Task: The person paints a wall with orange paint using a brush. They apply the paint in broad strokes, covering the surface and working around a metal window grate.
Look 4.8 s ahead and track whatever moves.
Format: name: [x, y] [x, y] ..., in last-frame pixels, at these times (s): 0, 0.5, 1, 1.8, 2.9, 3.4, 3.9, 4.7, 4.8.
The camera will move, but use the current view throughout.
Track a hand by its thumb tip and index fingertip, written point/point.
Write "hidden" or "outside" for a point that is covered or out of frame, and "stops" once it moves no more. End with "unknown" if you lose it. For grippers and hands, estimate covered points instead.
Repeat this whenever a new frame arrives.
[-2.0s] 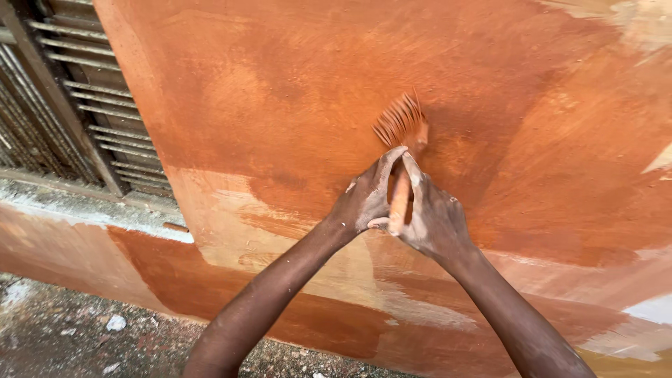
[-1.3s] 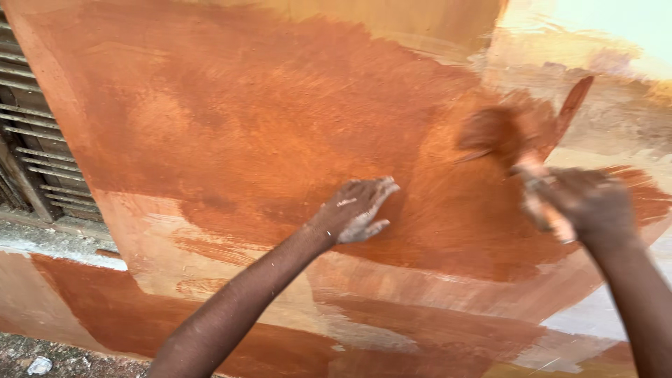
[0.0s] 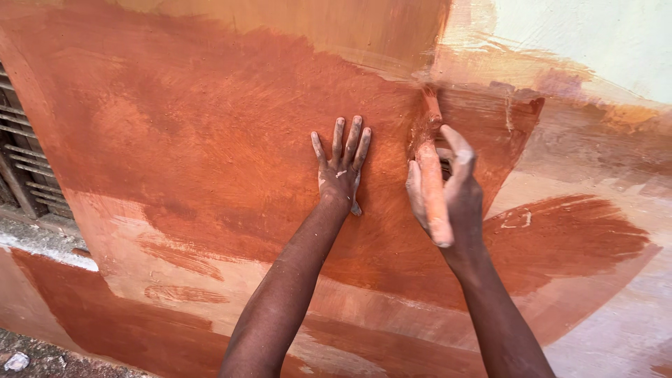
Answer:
wide paintbrush with orange handle: [428, 155] [568, 169] [452, 150] [473, 155] [409, 218] [422, 202] [419, 208] [441, 176] [485, 192]
left hand: [358, 218]/[366, 130] [375, 172]/[361, 96] [381, 188]/[374, 103] [396, 195]/[371, 106] [349, 167]/[362, 106] [331, 172]/[346, 137] [322, 197]/[329, 152] [321, 221]/[330, 153] [321, 222]/[330, 152]
right hand: [417, 167]/[451, 137] [550, 181]/[602, 158] [438, 156]/[470, 123] [456, 171]/[486, 145] [417, 228]/[412, 216] [427, 235]/[427, 211] [422, 226]/[429, 208] [436, 191]/[437, 185] [471, 200]/[480, 191]

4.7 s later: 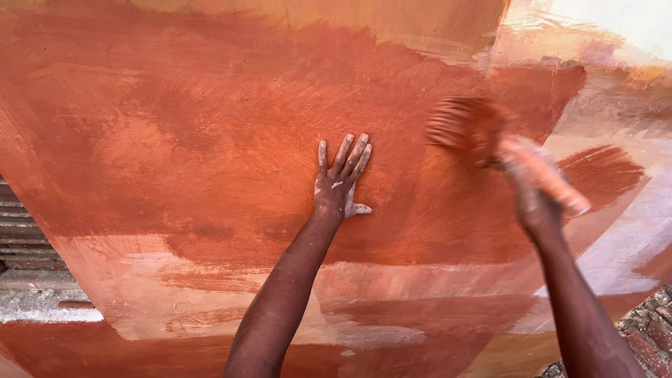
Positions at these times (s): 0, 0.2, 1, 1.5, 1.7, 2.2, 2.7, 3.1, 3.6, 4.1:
wide paintbrush with orange handle: [508, 149] [559, 156] [562, 140] [512, 221] [573, 203] [541, 233] [596, 219] [503, 257] [386, 260] [354, 266]
left hand: [369, 215]/[368, 147] [369, 215]/[368, 145] [362, 200]/[351, 133] [457, 180]/[453, 134] [465, 189]/[462, 151] [476, 192]/[482, 155] [467, 203]/[473, 172] [522, 287]/[490, 256] [403, 288]/[373, 263] [344, 293]/[340, 263]
right hand: [509, 164]/[502, 158] [550, 166]/[550, 156] [558, 154]/[564, 134] [527, 240]/[525, 221] [585, 217]/[591, 199] [557, 252]/[556, 232] [577, 230]/[600, 217] [490, 277]/[505, 256] [402, 279]/[388, 260] [346, 283]/[356, 266]

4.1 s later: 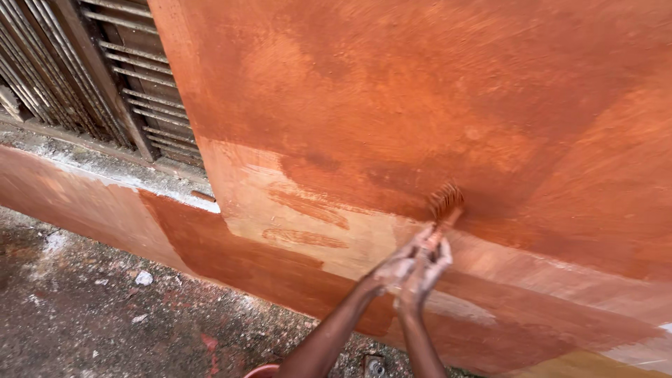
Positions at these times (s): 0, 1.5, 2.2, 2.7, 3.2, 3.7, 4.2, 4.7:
wide paintbrush with orange handle: [436, 233] [363, 216] [315, 196] [258, 200] [322, 213] [327, 216] [267, 208] [278, 199]
left hand: [417, 256]/[420, 226] [374, 235]/[355, 208] [313, 206]/[311, 181] [262, 234]/[236, 199] [233, 210]/[224, 184] [226, 199]/[217, 175] [233, 196]/[234, 171] [231, 159]/[227, 126]
right hand: [424, 247]/[437, 234] [378, 244]/[372, 231] [312, 211]/[323, 205] [258, 211]/[275, 203] [303, 221]/[327, 218] [307, 223]/[329, 217] [265, 230]/[276, 201] [270, 211]/[284, 198]

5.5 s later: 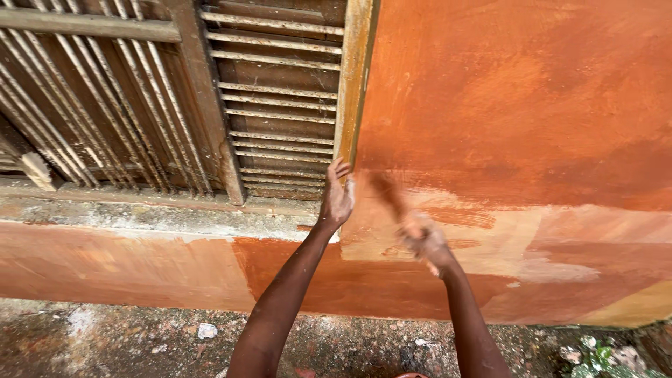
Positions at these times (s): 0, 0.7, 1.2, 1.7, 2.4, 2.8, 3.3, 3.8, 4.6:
wide paintbrush with orange handle: [406, 217] [441, 213] [424, 209] [417, 214] [453, 167] [406, 163] [401, 161] [405, 108] [381, 223]
left hand: [349, 177]/[338, 158] [330, 180]/[322, 167] [327, 177]/[320, 167] [340, 178]/[325, 165] [345, 174]/[328, 156] [420, 228]/[397, 170] [408, 183]/[407, 162] [393, 140]/[411, 125] [377, 234]/[385, 216]
right hand: [409, 237]/[409, 215] [430, 216]/[438, 212] [408, 219]/[422, 211] [411, 231]/[420, 210] [439, 188]/[455, 163] [410, 179]/[420, 160] [429, 158]/[435, 146] [430, 158]/[452, 87] [431, 164]/[449, 98]

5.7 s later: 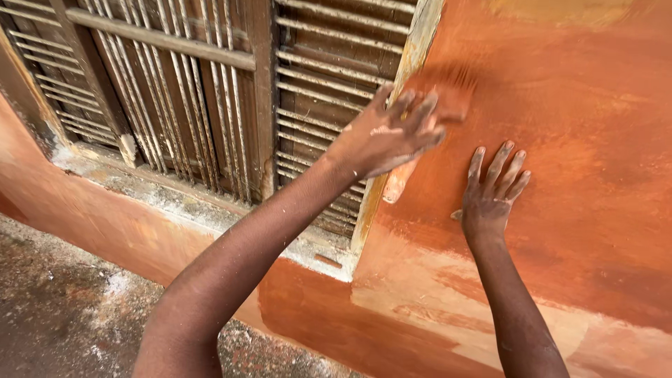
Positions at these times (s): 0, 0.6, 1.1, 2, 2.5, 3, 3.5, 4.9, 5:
wide paintbrush with orange handle: [425, 128] [408, 196] [399, 226] [425, 163] [396, 275] [414, 167] [395, 248] [425, 270] [418, 267]
left hand: [404, 146]/[434, 129] [405, 196]/[423, 186] [401, 243]/[416, 231] [421, 169]/[421, 155] [393, 274]/[418, 266] [413, 189]/[428, 167] [377, 273]/[398, 239] [344, 212]/[345, 208] [345, 213]/[347, 209]
right hand: [454, 215]/[483, 149] [458, 218]/[489, 153] [456, 218]/[488, 153] [454, 221]/[482, 156] [469, 221]/[467, 154] [426, 227]/[471, 183] [404, 256]/[387, 258] [411, 277]/[436, 268] [398, 273]/[425, 262]

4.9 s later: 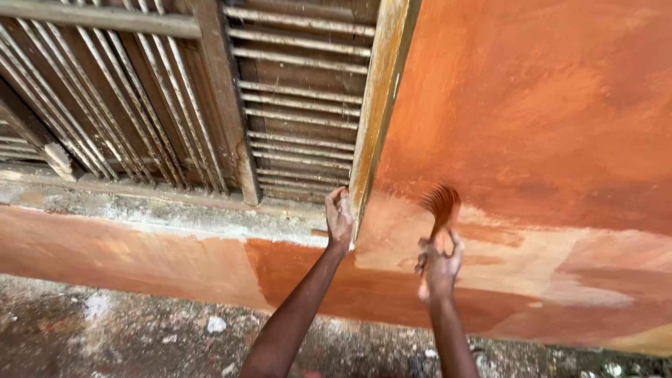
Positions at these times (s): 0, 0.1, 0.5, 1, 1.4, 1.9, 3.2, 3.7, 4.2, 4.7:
wide paintbrush with orange handle: [440, 233] [432, 232] [453, 232] [431, 231] [428, 228] [455, 230] [498, 219] [490, 223] outside [493, 233]
left hand: [345, 192]/[343, 186] [346, 192]/[345, 188] [340, 185]/[342, 182] [378, 192]/[372, 182] [390, 195]/[387, 178] [424, 179]/[446, 151] [413, 196]/[455, 132] [415, 193]/[456, 130] [416, 188]/[463, 130] [421, 198]/[458, 138]
right hand: [428, 243]/[449, 229] [415, 243]/[437, 225] [450, 253]/[459, 220] [436, 252]/[438, 229] [424, 244]/[434, 219] [444, 243]/[459, 217] [502, 227]/[496, 210] [482, 237]/[486, 204] outside [499, 254]/[490, 223]

